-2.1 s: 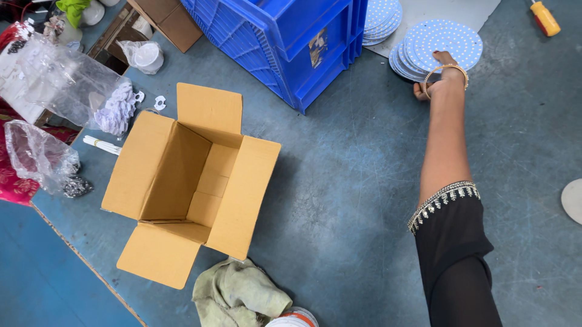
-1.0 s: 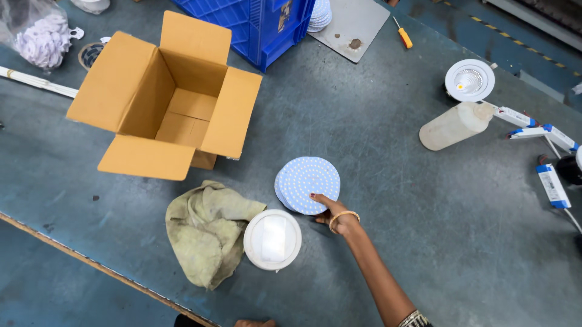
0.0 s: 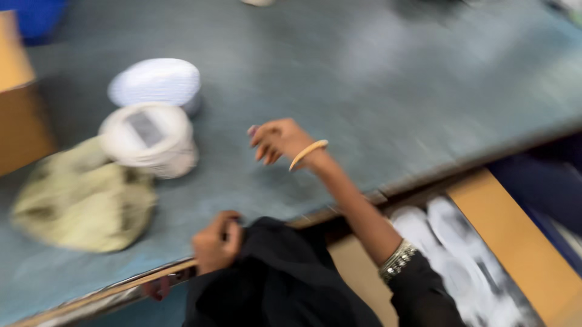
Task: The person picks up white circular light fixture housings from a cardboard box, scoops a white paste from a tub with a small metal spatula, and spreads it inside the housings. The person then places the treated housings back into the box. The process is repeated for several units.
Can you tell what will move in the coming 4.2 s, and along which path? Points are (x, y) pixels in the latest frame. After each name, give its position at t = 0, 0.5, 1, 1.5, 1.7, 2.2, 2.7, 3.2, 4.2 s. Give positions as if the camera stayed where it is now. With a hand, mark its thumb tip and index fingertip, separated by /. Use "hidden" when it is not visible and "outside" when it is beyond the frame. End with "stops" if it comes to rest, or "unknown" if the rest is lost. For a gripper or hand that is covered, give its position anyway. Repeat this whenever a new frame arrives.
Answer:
white round light housing: hidden (453, 288) (460, 296) (402, 238) (350, 253) (342, 264) (277, 282) (231, 288) (208, 311)
left hand: (232, 219)/(236, 214) outside outside/(296, 317) (309, 264)/(322, 238) (281, 256)/(309, 232) (263, 265)/(307, 240) (201, 281)/(249, 250) (172, 303)/(207, 258) outside/(181, 276)
right hand: (255, 130)/(257, 145) (468, 289)/(483, 282) (476, 289)/(479, 280) (442, 230)/(440, 216) (379, 232)/(375, 223) (397, 227)/(371, 222) (353, 237)/(328, 239) (276, 323)/(298, 248) outside/(279, 261)

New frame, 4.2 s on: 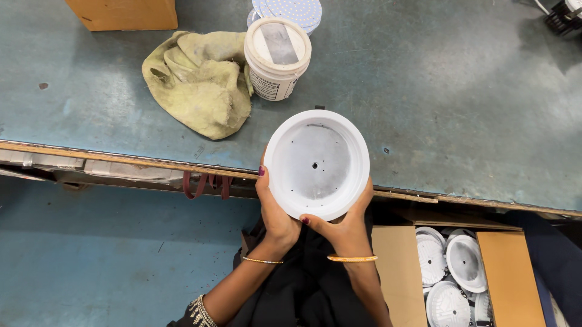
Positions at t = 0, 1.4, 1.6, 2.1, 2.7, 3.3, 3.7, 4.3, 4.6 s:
white round light housing: (316, 165) (323, 175) (342, 161) (350, 137) (356, 132) (363, 129) stops
flat metal spatula: (278, 43) (278, 43) (278, 43) (278, 43) (278, 43) (278, 43) (281, 33) (288, 29) outside
white round tub lid: (277, 45) (277, 45) (277, 45) (277, 45) (277, 45) (277, 45) (277, 45) (277, 45) (289, 31)
left hand: (262, 168)/(281, 143) (271, 151)/(299, 146) (294, 130)/(319, 132) (313, 106)/(332, 112) (302, 106)/(319, 105) (318, 113)/(314, 98) (256, 102)/(254, 87) (249, 29)/(246, 14) (281, 58)/(278, 45)
right hand: (304, 217)/(358, 168) (368, 178)/(352, 180) (459, 185)/(447, 170) (390, 151)/(408, 119) (313, 160)/(320, 120) (327, 55)/(326, 44) (274, 49)/(295, 40) (281, 40)/(305, 18) (338, 3)/outside

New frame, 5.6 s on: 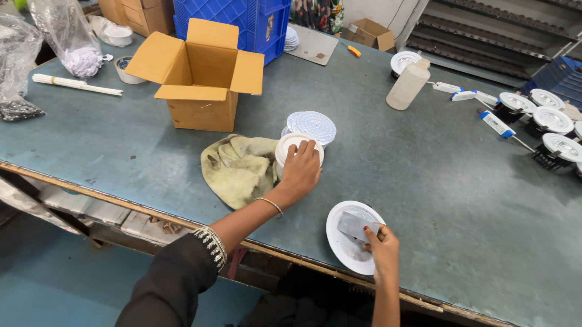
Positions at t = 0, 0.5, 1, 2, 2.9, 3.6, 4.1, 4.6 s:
flat metal spatula: (357, 227) (357, 226) (358, 224) (359, 226) (357, 226) (359, 228) (366, 207) (334, 123)
white round tub lid: (298, 151) (296, 150) (295, 144) (286, 127) (288, 130) (300, 119) (295, 122) (305, 122)
left hand: (318, 169)/(314, 157) (321, 156)/(319, 151) (330, 142)/(324, 138) (288, 108)/(284, 115) (300, 110)/(289, 111) (308, 102)/(302, 104) (290, 99)/(288, 105) (298, 98)/(300, 105)
right hand: (366, 228)/(365, 225) (365, 225)/(364, 223) (369, 221)/(369, 216) (367, 224)/(366, 220) (364, 225)/(362, 221) (365, 227)/(362, 225) (365, 210)/(366, 207) (330, 132)/(331, 115)

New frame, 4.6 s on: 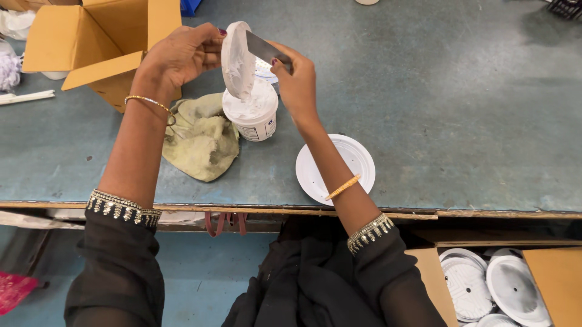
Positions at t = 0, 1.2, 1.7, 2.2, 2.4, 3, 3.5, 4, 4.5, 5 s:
flat metal spatula: (265, 50) (257, 84) (269, 70) (271, 82) (267, 77) (300, 64) (344, 96) (344, 162) (360, 172) (341, 104)
white round tub lid: (237, 60) (242, 55) (246, 50) (248, 54) (249, 54) (250, 56) (272, 73) (275, 95) (285, 96) (305, 124)
left hand: (218, 32)/(225, 41) (218, 27)/(221, 33) (227, 25)/(242, 37) (230, 34)/(242, 43) (231, 34)/(242, 43) (223, 41)/(239, 44) (238, 65)/(261, 69) (236, 89)/(258, 84) (248, 91)/(267, 85) (272, 119)/(290, 116)
right hand: (271, 63)/(266, 40) (267, 92)/(257, 83) (279, 81)/(272, 64) (273, 88)/(269, 76) (272, 83)/(266, 70) (305, 68)/(301, 56) (355, 102)/(348, 90) (354, 181)/(341, 162) (361, 173)/(355, 160) (356, 106)/(347, 98)

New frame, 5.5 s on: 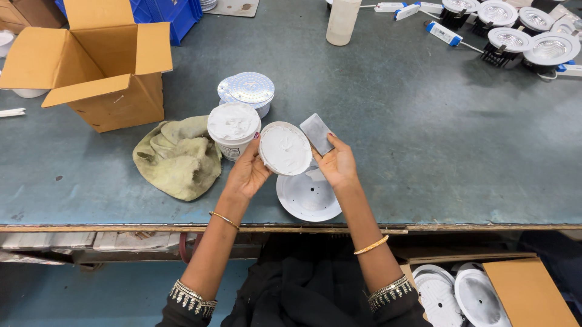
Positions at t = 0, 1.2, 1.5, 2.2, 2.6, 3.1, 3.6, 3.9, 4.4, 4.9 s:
flat metal spatula: (317, 134) (292, 130) (289, 144) (294, 132) (295, 151) (296, 128) (257, 104) (203, 111) (276, 122) (340, 151)
white round tub lid: (285, 148) (282, 147) (282, 142) (275, 138) (272, 133) (268, 135) (207, 144) (108, 179) (67, 181) (67, 181)
left hand: (256, 139)/(267, 136) (267, 137)/(273, 135) (265, 134)/(271, 132) (262, 133)/(264, 130) (266, 130)/(267, 128) (255, 131)/(258, 126) (183, 152)/(189, 142) (87, 190)/(94, 177) outside/(59, 174) (150, 156)/(141, 134)
right hand: (330, 134)/(322, 129) (307, 140)/(292, 125) (304, 152)/(290, 140) (306, 140)/(294, 127) (297, 153)/(291, 142) (299, 131)/(293, 123) (260, 104)/(256, 97) (211, 111)/(212, 106) (281, 121)/(280, 115) (347, 155)/(340, 148)

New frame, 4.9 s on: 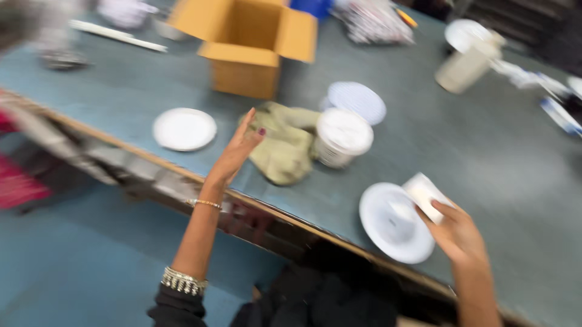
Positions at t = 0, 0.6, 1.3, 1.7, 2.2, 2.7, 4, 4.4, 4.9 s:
white round light housing: (397, 223) (397, 223) (397, 223) (397, 223) (397, 223) (397, 223) (368, 198) stops
flat metal spatula: (427, 197) (379, 216) (387, 243) (387, 243) (388, 242) (389, 241) (357, 134) (352, 135) (370, 119)
pale green rag: (281, 143) (275, 130) (272, 136) (271, 132) (273, 132) (281, 152) stops
left hand: (260, 134)/(253, 109) (279, 147)/(286, 140) (271, 165)/(282, 141) (278, 145)/(274, 134) (287, 144)/(279, 126) (221, 131)/(272, 121) (340, 189)/(354, 181) (341, 188)/(350, 183) (343, 183)/(353, 180)
right hand: (436, 205)/(427, 194) (389, 235)/(376, 214) (400, 259)/(391, 246) (401, 257)/(391, 244) (401, 257)/(392, 242) (401, 255)/(393, 239) (367, 137)/(358, 129) (358, 137)/(351, 131) (374, 116)/(371, 113)

